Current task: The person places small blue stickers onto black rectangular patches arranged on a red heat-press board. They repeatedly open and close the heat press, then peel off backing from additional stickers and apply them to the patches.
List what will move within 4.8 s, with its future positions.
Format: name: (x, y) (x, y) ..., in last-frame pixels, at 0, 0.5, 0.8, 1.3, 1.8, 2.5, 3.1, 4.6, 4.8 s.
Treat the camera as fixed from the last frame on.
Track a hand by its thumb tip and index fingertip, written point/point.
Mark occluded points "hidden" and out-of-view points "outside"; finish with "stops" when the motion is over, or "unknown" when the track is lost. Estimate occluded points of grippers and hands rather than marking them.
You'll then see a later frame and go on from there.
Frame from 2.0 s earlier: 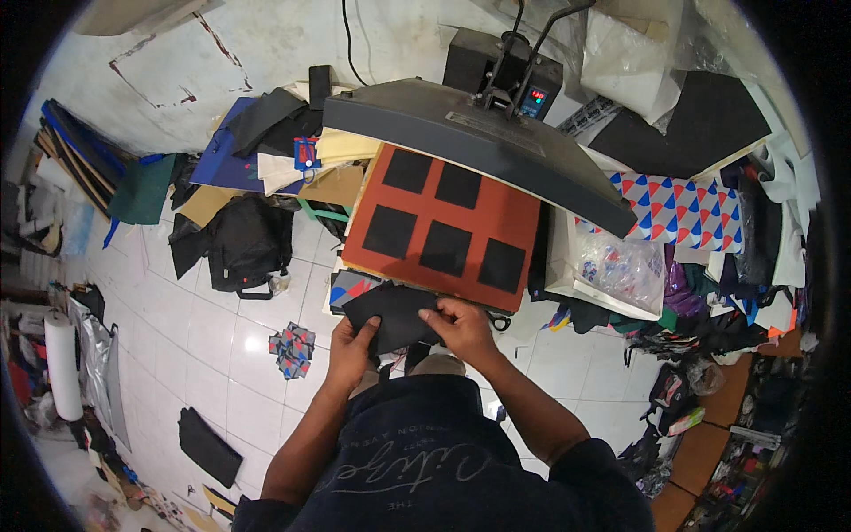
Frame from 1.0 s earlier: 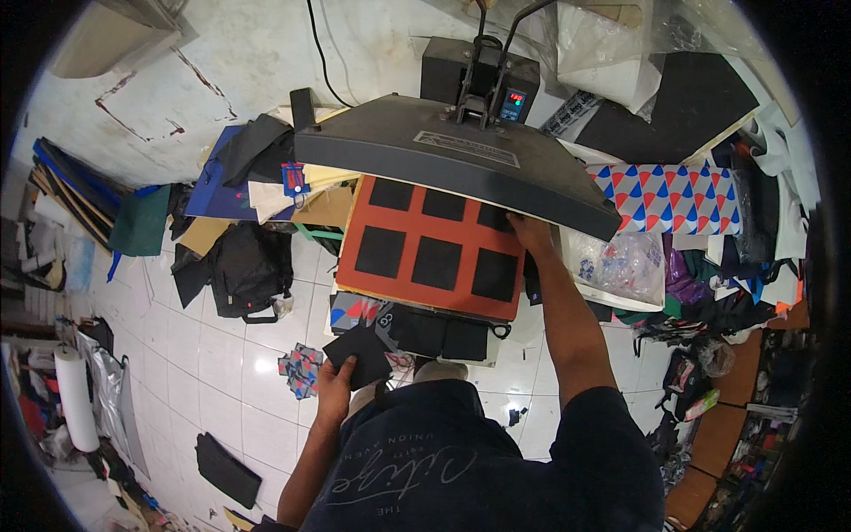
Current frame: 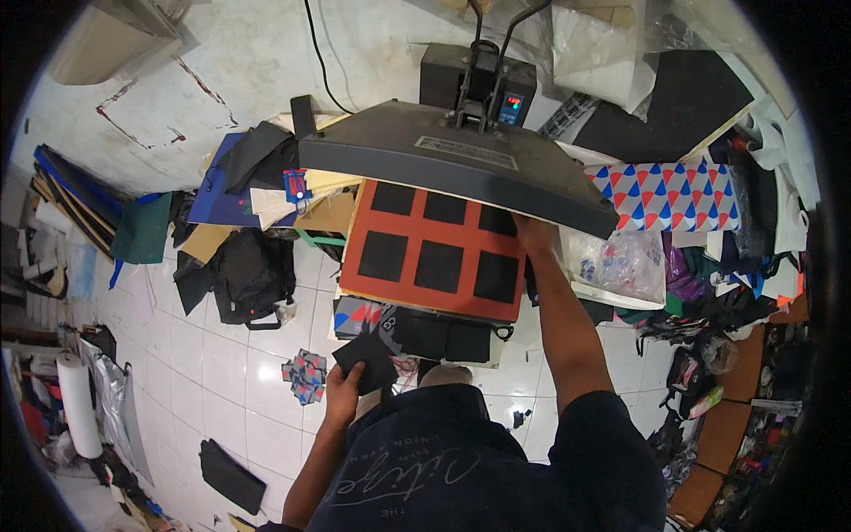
black fabric square: (366, 363) (401, 368) (420, 337) (427, 326) (427, 326) hidden hidden hidden hidden
left hand: (361, 363)/(362, 356) (399, 368)/(401, 363) (375, 371)/(376, 367) (321, 427)/(322, 429) (356, 400)/(357, 398) (408, 409)/(402, 408) (433, 412)/(422, 412) (420, 400)/(412, 399) (434, 398)/(424, 398)
right hand: (515, 211)/(528, 202) (407, 380)/(413, 370) (427, 348)/(436, 340) (472, 418)/(482, 416) (491, 447)/(489, 444) (641, 264)/(642, 262) (580, 265)/(579, 258) (570, 273)/(568, 262) (571, 267)/(569, 259)

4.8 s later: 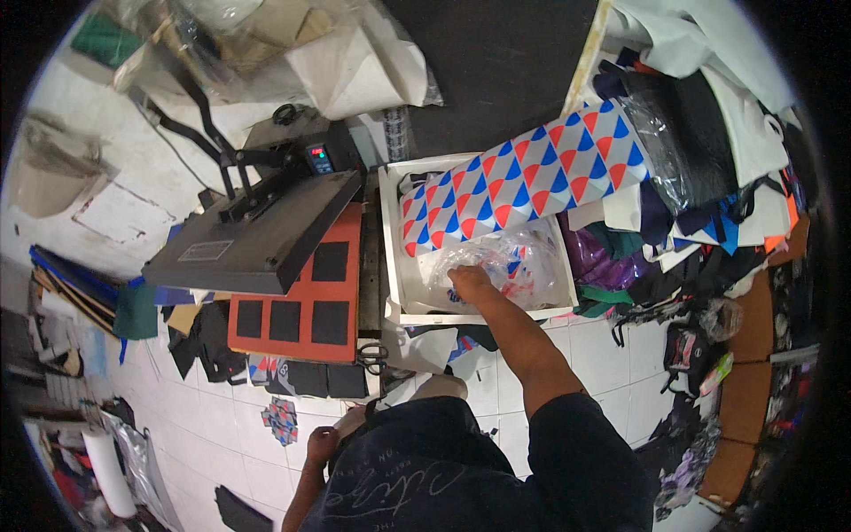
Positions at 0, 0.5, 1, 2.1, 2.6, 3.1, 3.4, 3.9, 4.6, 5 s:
small blue sticker: hidden hidden (455, 264) (341, 388) (305, 386) (242, 410) (215, 426) (216, 426) (230, 392) (249, 337)
left hand: (337, 432)/(333, 432) (338, 439)/(333, 438) (331, 425)/(329, 422) (341, 356)/(356, 354) (306, 385)/(316, 377) (245, 407)/(255, 408) (223, 415)/(231, 414) (223, 421)/(228, 415) (238, 397)/(242, 393) (231, 384)/(236, 382)
right hand: (458, 286)/(454, 278) (460, 280)/(457, 279) (455, 266)/(459, 257) (351, 374)/(342, 361) (314, 377)/(316, 372) (254, 403)/(256, 397) (230, 425)/(223, 420) (232, 426)/(233, 418) (239, 393)/(243, 388) (261, 338)/(267, 336)

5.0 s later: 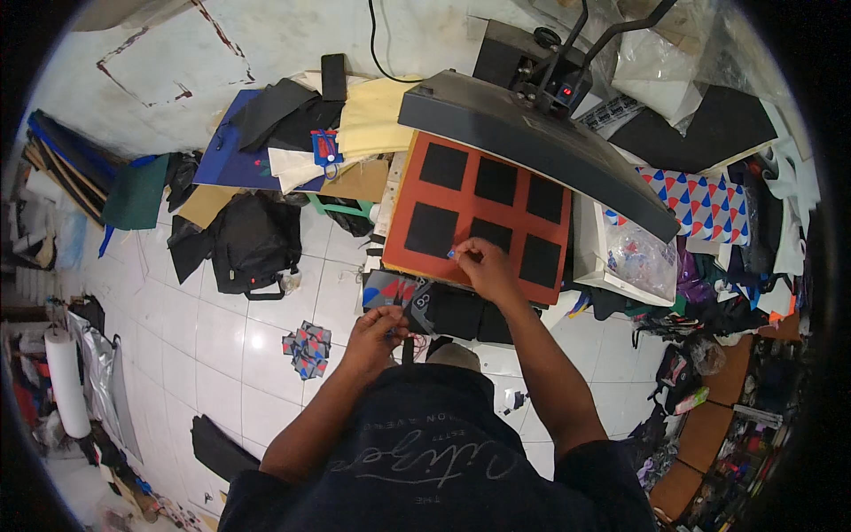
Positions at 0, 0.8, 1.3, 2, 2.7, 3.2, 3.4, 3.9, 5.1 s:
left hand: (396, 314)/(398, 312) (346, 303)/(352, 301) (347, 301)/(352, 302) (351, 300)/(357, 302) (351, 302)/(356, 303) (351, 308)/(354, 305) (352, 306)/(360, 303) (424, 316)/(431, 314) (455, 330)/(457, 325)
right hand: (456, 258)/(459, 257) (451, 246)/(455, 244) (452, 246)/(455, 244) (452, 246)/(456, 243) (449, 248)/(456, 245) (460, 231)/(465, 230) (466, 243)/(473, 240) (429, 336)/(439, 315) (473, 333)/(471, 330)

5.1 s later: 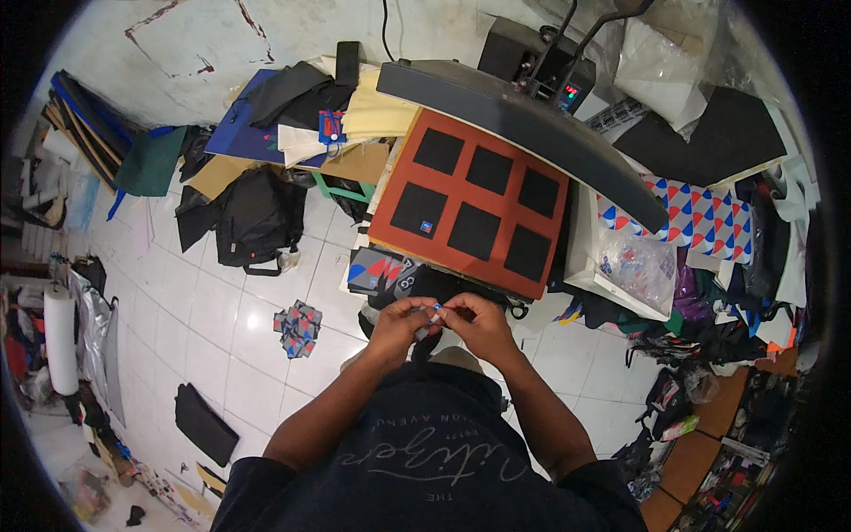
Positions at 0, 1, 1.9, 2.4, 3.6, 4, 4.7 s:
small blue sticker: (435, 310) (482, 245) stops
left hand: (430, 309)/(434, 305) (406, 323)/(407, 318) (409, 323)/(410, 317) (410, 321)/(411, 317) (448, 318)/(447, 310) (457, 315)/(459, 310) (465, 309)/(467, 312)
right hand: (447, 313)/(447, 311) (486, 245)/(493, 245) (483, 247)/(493, 249) (483, 248)/(492, 247) (461, 323)/(463, 318) (472, 318)/(472, 316) (486, 324)/(485, 310)

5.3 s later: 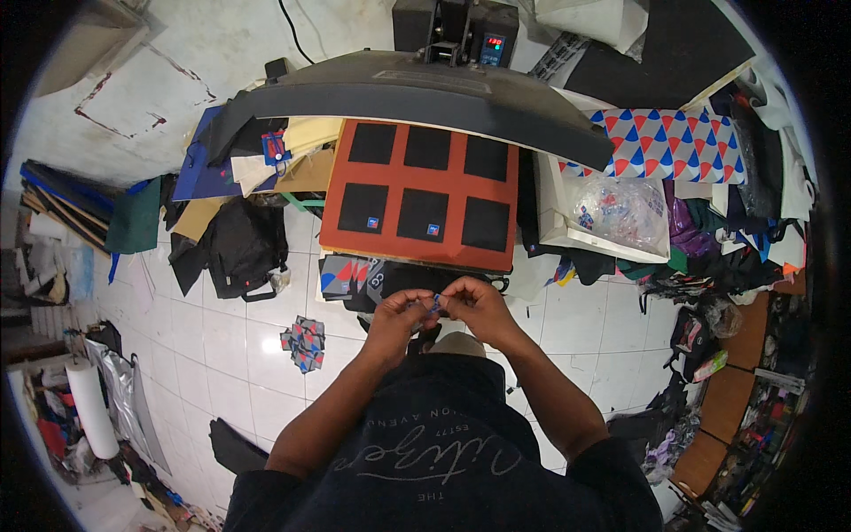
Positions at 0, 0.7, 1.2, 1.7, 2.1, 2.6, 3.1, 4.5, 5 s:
small blue sticker: (436, 301) (434, 298) (432, 309) (501, 238) stops
small blue sticker: hidden hidden hidden hidden hidden hidden hidden (412, 305) (378, 295)
left hand: (428, 300)/(432, 297) (426, 300)/(430, 300) (427, 310)/(429, 309) (410, 316)/(412, 313) (407, 318)/(409, 315) (407, 318)/(410, 317) (406, 320)/(408, 318) (406, 303)/(407, 298) (382, 303)/(386, 301)
right hand: (443, 301)/(444, 299) (443, 298)/(444, 296) (443, 303)/(447, 300) (510, 236)/(511, 237) (505, 239)/(510, 237) (503, 239)/(510, 236) (503, 239)/(510, 237) (420, 309)/(421, 307) (394, 296)/(393, 295)

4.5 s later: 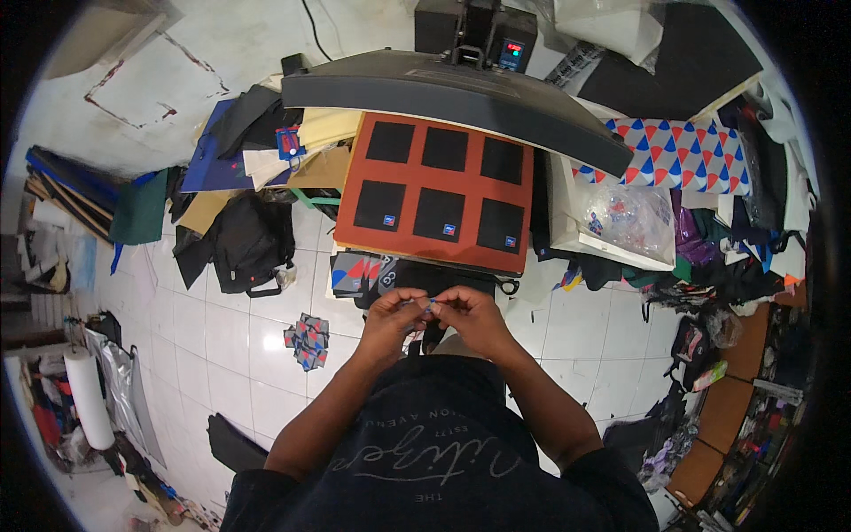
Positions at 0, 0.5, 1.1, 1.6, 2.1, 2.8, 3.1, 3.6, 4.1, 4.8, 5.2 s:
small blue sticker: (429, 303) (397, 292) (362, 226) (403, 156) stops
small blue sticker: hidden hidden hidden hidden hidden hidden hidden hidden (345, 265) (397, 270) (417, 275)
left hand: (422, 301)/(423, 296) (399, 300)/(402, 298) (345, 285)/(351, 285) (301, 297)/(307, 297) (304, 299)/(311, 299) (308, 301)/(313, 302) (307, 300)/(314, 301) (307, 299)/(315, 299) (337, 269)/(342, 265) (385, 272)/(391, 267) (409, 275)/(413, 274)
right hand: (436, 308)/(436, 306) (411, 294)/(409, 292) (384, 225)/(391, 230) (417, 155)/(426, 158) (414, 153)/(423, 155) (414, 154)/(423, 154) (413, 153)/(423, 154) (426, 134)/(438, 130) (349, 254)/(357, 252) (406, 267)/(406, 266) (423, 270)/(421, 265)

